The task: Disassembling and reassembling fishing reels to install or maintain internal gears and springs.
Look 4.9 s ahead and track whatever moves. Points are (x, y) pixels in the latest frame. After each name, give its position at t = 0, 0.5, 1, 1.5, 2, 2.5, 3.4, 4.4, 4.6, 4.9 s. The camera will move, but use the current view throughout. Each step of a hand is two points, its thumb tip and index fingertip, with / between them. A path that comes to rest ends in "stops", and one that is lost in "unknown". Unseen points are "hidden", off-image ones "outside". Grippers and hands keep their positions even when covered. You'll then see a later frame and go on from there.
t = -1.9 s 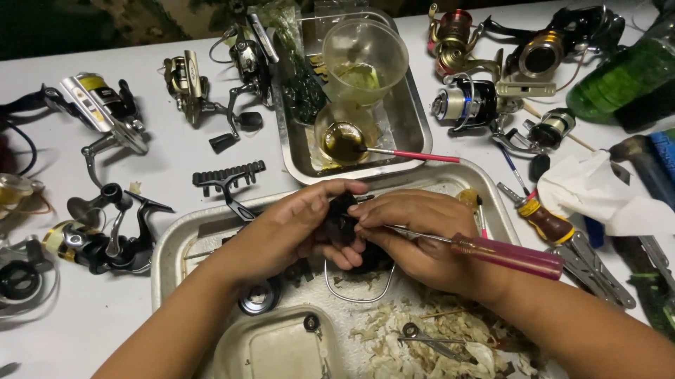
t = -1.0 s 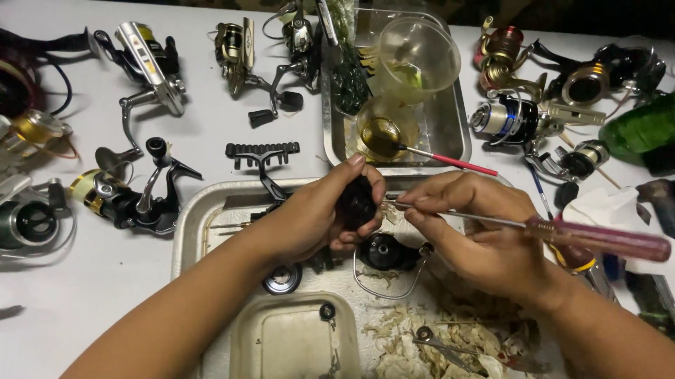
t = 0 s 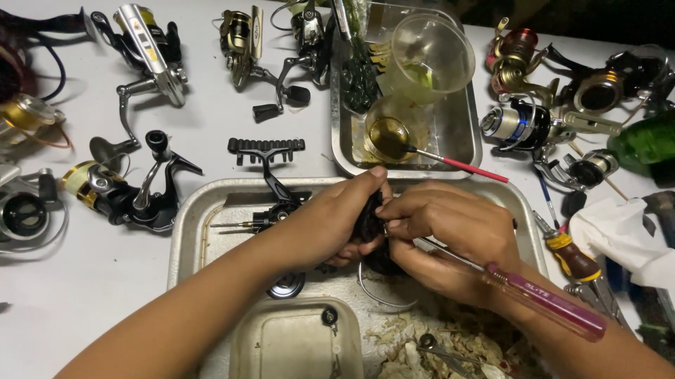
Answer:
screwdriver with translucent pink handle: (493, 274) (488, 289) (486, 276) (483, 282) (511, 269) (494, 276) (496, 284) (507, 286) stops
left hand: (381, 170)/(384, 212) (385, 172)/(387, 227) (385, 173)/(384, 231) (383, 170)/(373, 237) (389, 176)/(380, 247) (388, 173)/(375, 247) (390, 178)/(394, 223) (386, 182)/(406, 210) stops
right hand: (388, 227)/(403, 238) (388, 242)/(405, 245) (389, 236)/(402, 246) (388, 239)/(405, 245) (402, 236)/(416, 241) (395, 240)/(409, 247) (398, 240)/(416, 255) (406, 232)/(422, 242) (407, 234)/(427, 245) (404, 239)/(421, 246)

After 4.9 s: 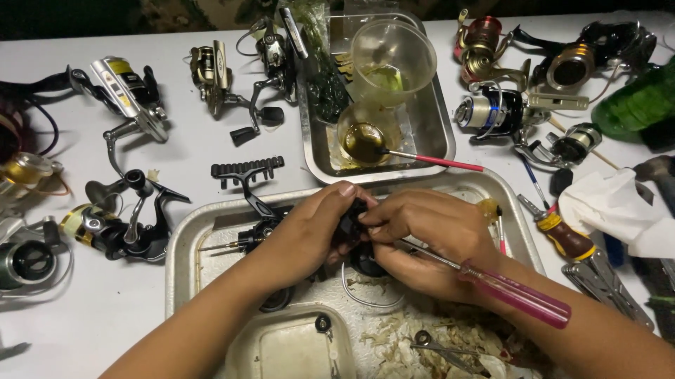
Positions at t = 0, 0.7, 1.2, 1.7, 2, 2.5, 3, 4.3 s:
screwdriver with translucent pink handle: (468, 271) (453, 280) (455, 282) (459, 266) (486, 242) (468, 270) (447, 308) (498, 226)
left hand: (351, 188)/(376, 210) (351, 196)/(366, 215) (354, 200)/(368, 213) (358, 209)/(367, 212) (349, 191)/(370, 208) (345, 187)/(366, 211) (347, 195)/(365, 216) (353, 220)/(370, 197)
right hand: (370, 238)/(385, 242) (361, 245)/(381, 252) (362, 243)/(383, 255) (366, 243)/(383, 255) (376, 224)/(399, 237) (372, 238)/(386, 246) (360, 256)/(381, 254) (392, 221)/(409, 228)

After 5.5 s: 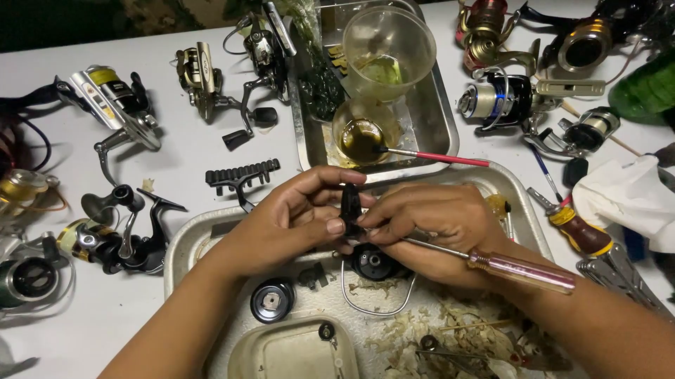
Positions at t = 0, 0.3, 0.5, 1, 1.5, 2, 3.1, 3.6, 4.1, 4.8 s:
screwdriver with translucent pink handle: (474, 258) (470, 253) (473, 251) (475, 247) (464, 268) (469, 260) (456, 280) (469, 264) (473, 259) (454, 294)
left hand: (342, 227)/(363, 184) (340, 216)/(357, 179) (337, 208)/(355, 179) (345, 216)/(369, 190) (351, 217)/(376, 180) (356, 223)/(375, 173) (353, 218)/(372, 175) (356, 218)/(373, 172) (346, 206)/(372, 183) (354, 210)/(373, 191)
right hand: (370, 244)/(377, 241) (373, 231)/(364, 228) (372, 229)/(367, 225) (373, 229)/(385, 237) (370, 241)/(381, 245) (364, 234)/(387, 248) (370, 239)/(379, 245) (373, 240)/(384, 248) (377, 232)/(390, 243) (363, 252)/(379, 254)

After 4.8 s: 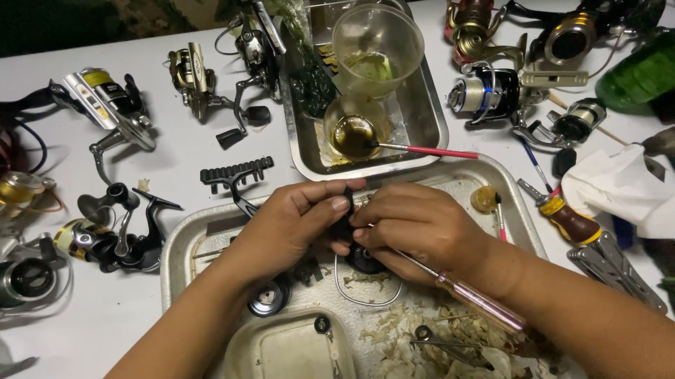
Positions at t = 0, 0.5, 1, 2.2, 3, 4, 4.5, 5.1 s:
black reel side cover: (344, 214) (348, 214) (348, 211) (353, 209) (351, 206) (343, 192) (348, 202) (352, 204)
screwdriver with translucent pink handle: (443, 280) (455, 274) (460, 260) (452, 280) (469, 243) (462, 215) (448, 238) (430, 272)
left hand: (346, 203)/(365, 185) (351, 207)/(365, 180) (352, 221)/(363, 174) (348, 222)/(364, 170) (350, 223)/(364, 171) (333, 194)/(349, 156) (340, 201)/(360, 170) (346, 206)/(364, 177)
right hand: (354, 242)/(370, 243) (359, 244)/(371, 245) (359, 238)/(368, 238) (360, 237)/(374, 240) (366, 225)/(380, 232) (375, 202)/(383, 200) (362, 217)/(384, 220) (358, 224)/(378, 232)

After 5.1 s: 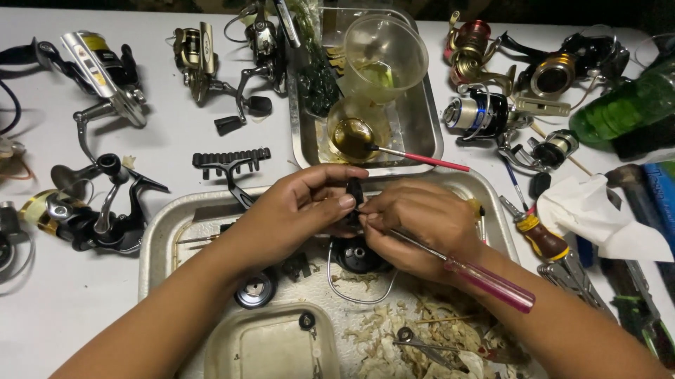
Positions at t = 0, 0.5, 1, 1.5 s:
black reel side cover: (353, 202) (341, 175) (326, 159) (300, 125)
screwdriver with translucent pink handle: (450, 262) (577, 236) (465, 362) (441, 353)
left hand: (349, 203)/(366, 177) (337, 191)/(345, 146) (325, 179)/(329, 129) (293, 142)/(296, 79)
right hand: (361, 221)/(381, 230) (417, 175)/(425, 170) (435, 274)/(418, 271) (414, 159)/(419, 151)

